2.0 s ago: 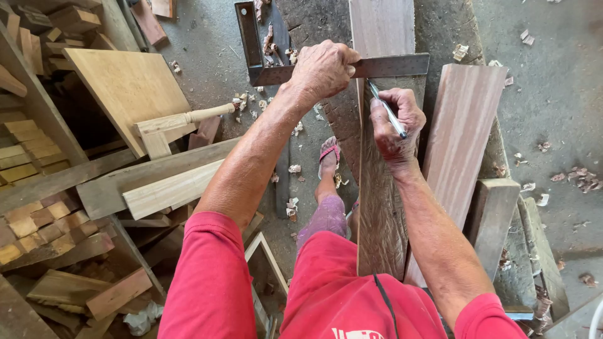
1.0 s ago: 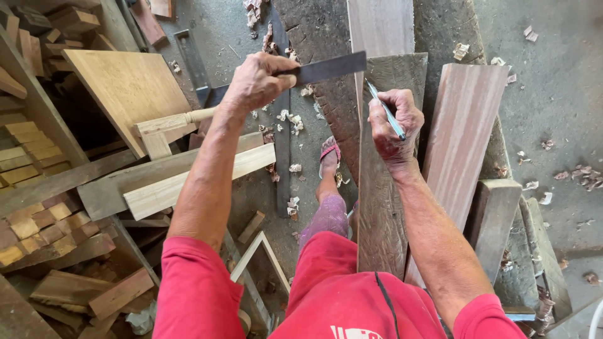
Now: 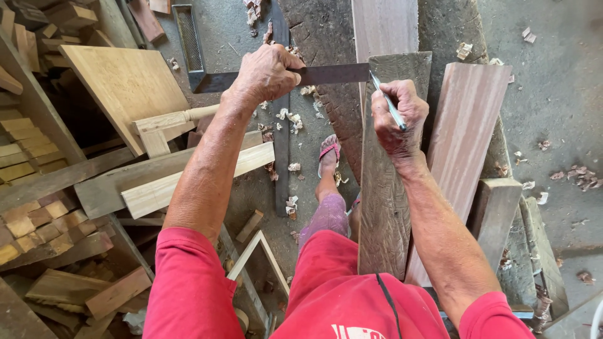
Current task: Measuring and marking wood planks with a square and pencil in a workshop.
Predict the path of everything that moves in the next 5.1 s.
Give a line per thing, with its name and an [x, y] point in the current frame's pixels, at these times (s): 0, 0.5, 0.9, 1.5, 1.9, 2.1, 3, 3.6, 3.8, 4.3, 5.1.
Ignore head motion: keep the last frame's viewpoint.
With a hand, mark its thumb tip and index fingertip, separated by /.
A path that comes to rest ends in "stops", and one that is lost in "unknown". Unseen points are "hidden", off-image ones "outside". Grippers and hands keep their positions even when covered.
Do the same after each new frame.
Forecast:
metal try square: [262, 77] [261, 77] [233, 93] [274, 216] [303, 187] [314, 172] [314, 168] [320, 164] stops
light green pen: [388, 102] [389, 101] [380, 175] [378, 235] [453, 241] [489, 235] [421, 198] [428, 209] [411, 201] [391, 189] [389, 191]
weathered gray plank: [387, 172] [387, 172] [387, 172] [380, 140] [393, 127] stops
left hand: [291, 79]/[303, 68] [289, 77]/[303, 68] [259, 83]/[262, 87] [292, 215]/[297, 204] [323, 187]/[333, 180] [335, 172]/[346, 164] [337, 169]/[348, 158] [342, 165]/[351, 157] stops
right hand: [380, 92]/[384, 92] [379, 91]/[382, 90] [378, 174]/[369, 172] [382, 257]/[372, 241] [431, 233]/[439, 212] [485, 225]/[471, 202] [405, 188]/[403, 170] [424, 190]/[421, 185] [400, 191]/[390, 190] [372, 184]/[375, 180] [371, 184]/[375, 182]

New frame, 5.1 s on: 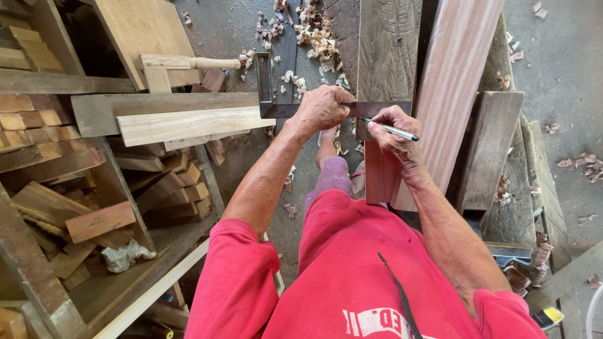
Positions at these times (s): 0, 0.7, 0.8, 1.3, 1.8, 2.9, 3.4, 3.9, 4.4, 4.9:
metal try square: [325, 110] [326, 110] [326, 110] [317, 147] [408, 181] [464, 156] [459, 155] [469, 150] [470, 149] [466, 156]
light green pen: [391, 129] [395, 131] [395, 130] [417, 181] [467, 233] [490, 215] [490, 215] [490, 217] [496, 219] [494, 227]
weathered gray plank: [388, 52] [388, 52] [388, 52] [388, 52] [388, 52] outside outside outside outside hidden
pink striped plank with weathered back: [448, 94] [448, 94] [448, 94] [448, 94] [448, 94] [448, 94] [442, 51] [446, 47] [406, 8] [400, 0]
left hand: [343, 111]/[354, 104] [344, 111]/[357, 104] [344, 111]/[357, 104] [354, 157]/[354, 156] [433, 186]/[433, 183] outside [443, 23]/outside [457, 41]/outside outside outside
right hand: [373, 123]/[377, 121] [374, 124]/[379, 122] [374, 123]/[379, 122] [404, 165]/[399, 154] [437, 217]/[453, 206] [469, 200]/[492, 195] [470, 198]/[491, 194] [474, 196]/[496, 194] [475, 197]/[500, 196] [472, 205]/[497, 203]

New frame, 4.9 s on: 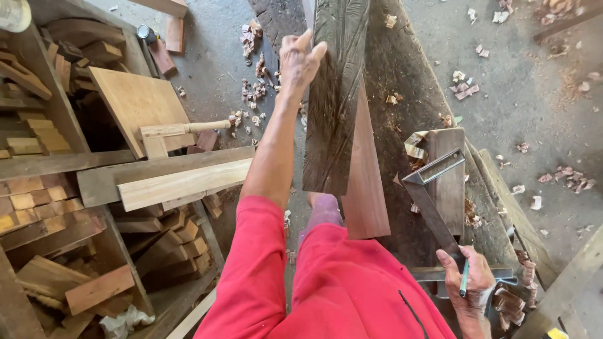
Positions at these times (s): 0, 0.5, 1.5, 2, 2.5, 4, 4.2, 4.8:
metal try square: [427, 205] [413, 202] [309, 199] [314, 197] [312, 198] [306, 196] stops
light green pen: [465, 274] [460, 261] [415, 213] [409, 221] [401, 225] [406, 241] [377, 225] [375, 219]
pink striped plank with weathered back: [334, 89] [358, 112] [346, 152] stops
left hand: [324, 53]/[304, 41] [356, 172]/[330, 155] [320, 200]/[318, 198] [321, 199]/[320, 197] [322, 200]/[317, 201] [315, 197]/[313, 197] stops
right hand: [441, 252]/[463, 248] [434, 242]/[451, 236] [396, 200]/[396, 195] [393, 206]/[396, 198] [385, 210]/[393, 203] [383, 224]/[377, 209] [355, 223]/[358, 212] [355, 214]/[360, 209]

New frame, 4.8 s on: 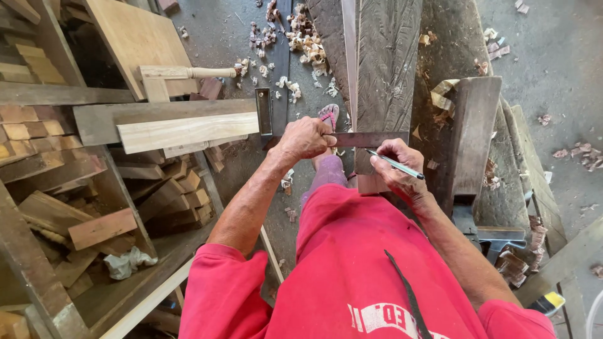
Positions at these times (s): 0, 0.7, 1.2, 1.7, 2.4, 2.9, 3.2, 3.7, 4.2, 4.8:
metal try square: [322, 139] [313, 75] [313, 44] [315, 45] [310, 41] outside outside stops
light green pen: [396, 164] [447, 103] [424, 71] [420, 69] [419, 60] [427, 10] [426, 8] [423, 9] [423, 6] [439, 48]
left hand: [332, 142]/[328, 142] [326, 72]/[325, 76] [324, 44]/[322, 45] [325, 44]/[321, 45] [321, 39]/[316, 44] outside/[307, 7] outside/[303, 5] outside/[309, 1] outside/[305, 3] outside
right hand: [375, 159]/[380, 153] [431, 85]/[437, 75] [408, 55]/[414, 41] [409, 54]/[412, 39] [407, 47]/[410, 33] [406, 4]/outside [404, 3]/outside [405, 1]/outside outside [425, 27]/[425, 17]

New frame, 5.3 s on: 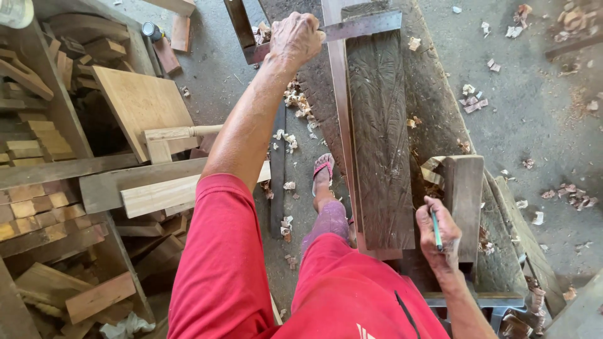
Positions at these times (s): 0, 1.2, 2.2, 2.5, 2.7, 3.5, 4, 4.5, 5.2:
metal try square: [311, 37] [315, 209] [308, 216] [307, 215] [316, 214] [321, 213] stops
light green pen: [435, 227] [434, 234] [399, 233] [398, 236] [409, 246] [382, 241] stops
left hand: [320, 34]/[314, 30] [322, 212]/[318, 211] [320, 216]/[316, 216] [319, 216]/[314, 216] [326, 214]/[318, 214] [330, 214]/[320, 215] stops
right hand: [421, 209]/[427, 199] [417, 213]/[421, 205] [385, 220]/[388, 211] [385, 222]/[388, 213] [395, 225]/[401, 218] [362, 232]/[367, 231] stops

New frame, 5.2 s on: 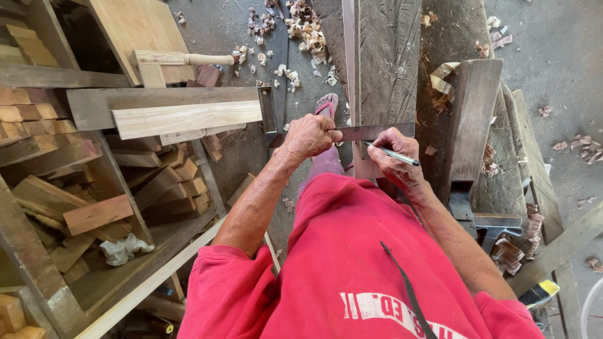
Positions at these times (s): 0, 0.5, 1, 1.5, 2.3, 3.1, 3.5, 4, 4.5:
metal try square: [331, 135] [329, 133] [304, 83] outside outside outside outside stops
light green pen: [394, 153] [393, 152] [451, 107] outside outside outside outside stops
left hand: [341, 135]/[329, 138] [338, 135]/[328, 136] [314, 83]/[310, 85] outside outside outside outside outside outside
right hand: [370, 147]/[378, 146] [370, 146]/[376, 144] [427, 88]/[429, 85] outside outside outside stops

